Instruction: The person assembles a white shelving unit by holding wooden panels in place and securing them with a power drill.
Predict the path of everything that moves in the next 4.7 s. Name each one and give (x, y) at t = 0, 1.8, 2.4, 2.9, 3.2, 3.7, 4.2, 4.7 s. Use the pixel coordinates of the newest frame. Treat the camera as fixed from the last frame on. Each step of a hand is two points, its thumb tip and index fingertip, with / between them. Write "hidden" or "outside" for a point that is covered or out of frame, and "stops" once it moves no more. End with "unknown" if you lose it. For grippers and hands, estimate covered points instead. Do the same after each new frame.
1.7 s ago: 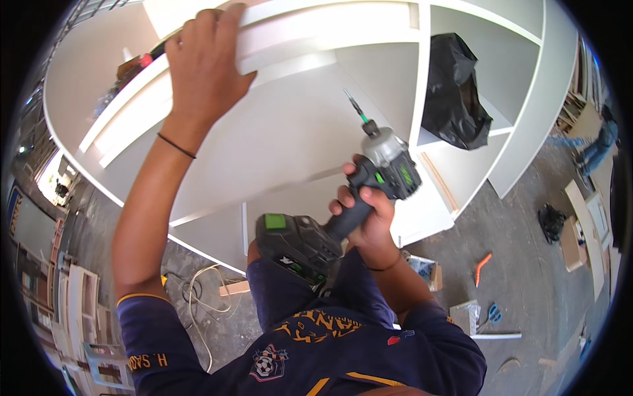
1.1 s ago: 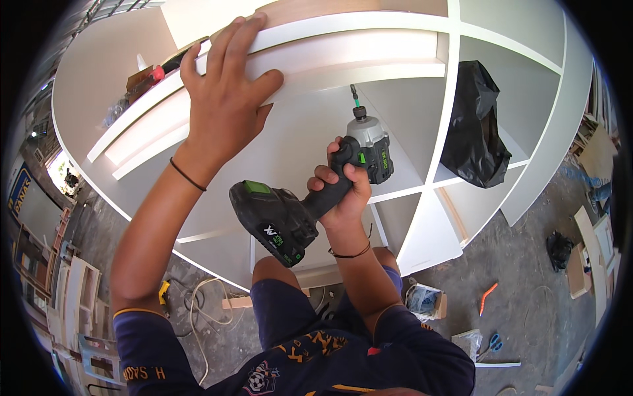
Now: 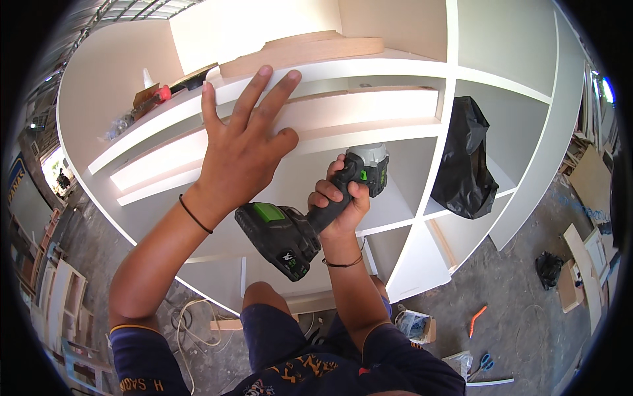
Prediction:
black and green cordless drill: (326, 210) (330, 200) (328, 200) (329, 199) (328, 199) (330, 196) (334, 201) (320, 168)
long white wooden panel frame: (297, 121) (302, 115) (304, 112) (288, 115) (282, 114) (276, 115) (266, 119) (235, 132)
left hand: (272, 146)/(275, 145) (273, 141)/(277, 141) (272, 141)/(281, 137) (236, 147)/(266, 115) (165, 167)/(160, 115) (164, 159)/(159, 112) (174, 161)/(164, 109) (188, 157)/(177, 105)
right hand: (354, 187)/(345, 156) (359, 171)/(345, 146) (359, 166)/(345, 142) (358, 167)/(345, 140) (359, 166)/(345, 140) (362, 162)/(348, 139) (355, 164)/(346, 151) (329, 116)/(326, 118)

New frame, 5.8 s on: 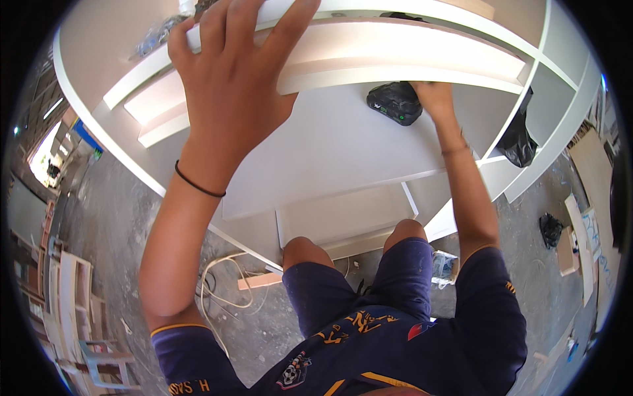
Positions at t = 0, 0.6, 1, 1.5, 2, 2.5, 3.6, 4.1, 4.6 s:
long white wooden panel frame: (321, 51) (357, 48) (358, 47) (375, 49) (377, 40) (373, 45) (368, 41) (373, 38) (349, 37)
left hand: (271, 53)/outside (283, 71)/(298, 2) (284, 70)/(297, 1) (263, 72)/(295, 3) (262, 71)/(282, 3) (194, 90)/(171, 36) (185, 57)/(192, 45) (193, 67)/(205, 43) (335, 130)/(314, 90)
right hand: (406, 70)/(422, 57) (315, 93)/(317, 90) (318, 93)/(318, 90) (489, 90)/(467, 80) (504, 57)/(485, 42) (506, 61)/(488, 45) (503, 57)/(486, 43) stops

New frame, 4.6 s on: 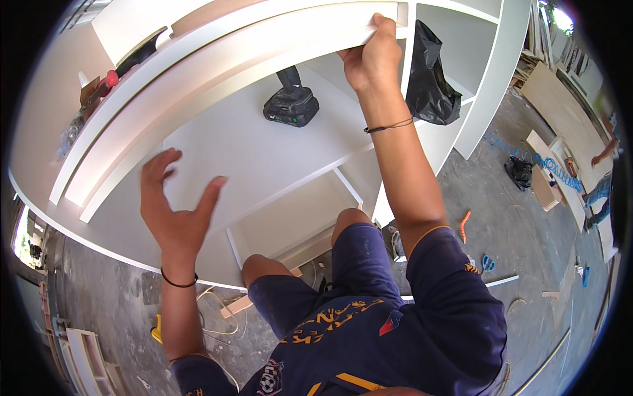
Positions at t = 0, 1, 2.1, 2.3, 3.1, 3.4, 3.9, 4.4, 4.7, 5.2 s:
long white wooden panel frame: (216, 67) (236, 59) (229, 55) (228, 56) (238, 62) (238, 59) (236, 60) (240, 55) (240, 55) (242, 51)
left hand: (201, 169)/(172, 144) (175, 110)/(185, 95) (177, 114)/(198, 88) (176, 116)/(196, 90) (173, 126)/(192, 95) (173, 126)/(193, 95) (174, 121)/(194, 96) (173, 120)/(192, 96) (172, 120)/(192, 94) (171, 118)/(191, 89)
right hand: (378, 16)/(359, 11) (380, 14)/(360, 10) (334, 50)/(322, 52) (295, 34)/(287, 36) (273, 36)/(268, 39) (273, 37)/(268, 40) (272, 38)/(267, 41) (273, 37)/(267, 39) (274, 36)/(267, 38) (292, 17)/(284, 17)

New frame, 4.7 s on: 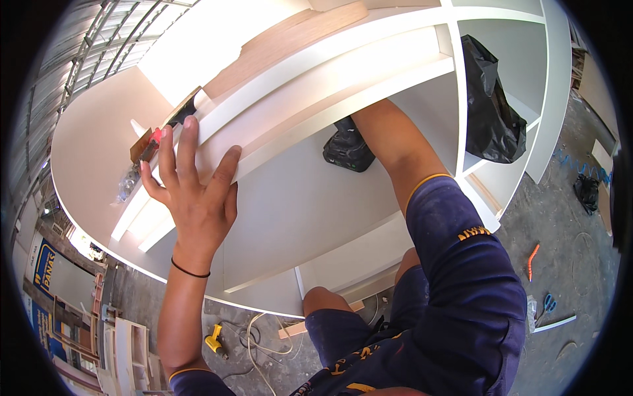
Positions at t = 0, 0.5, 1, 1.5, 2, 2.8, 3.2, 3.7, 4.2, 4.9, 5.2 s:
black and green cordless drill: (347, 145) (347, 145) (347, 145) (347, 145) (347, 145) (333, 143) (347, 180) (346, 187) (346, 180) (348, 186) (346, 186)
right hand: (327, 69)/(322, 72) (339, 49)/(331, 50) (445, 63)/(409, 48) (447, 56)/(411, 41) (366, 112)/(367, 89) (329, 98)/(328, 94) (362, 141)/(355, 117) (363, 153)/(353, 118) (368, 146)/(357, 122) (368, 151)/(354, 117) (368, 150)/(354, 115)

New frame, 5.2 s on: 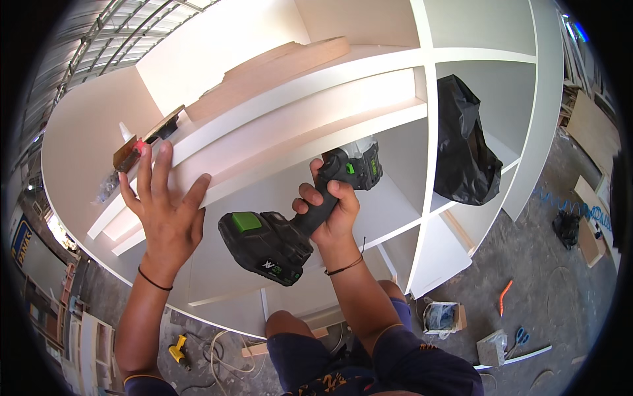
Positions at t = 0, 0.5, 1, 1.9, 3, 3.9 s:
black and green cordless drill: (308, 219) (306, 216) (305, 219) (301, 216) (311, 214) (411, 301)
long white wooden panel frame: (262, 144) (266, 142) (266, 137) (261, 139) (264, 135) (240, 131)
left hand: (192, 203)/(205, 182) (192, 201)/(202, 178) (190, 200)/(204, 171) (191, 203)/(207, 173) (189, 200)/(206, 172) (226, 214)/(220, 205)
right hand: (334, 185)/(326, 149) (328, 184)/(321, 150) (329, 184)/(320, 147) (325, 186)/(319, 157) (334, 178)/(328, 151) (419, 270)/(407, 251)

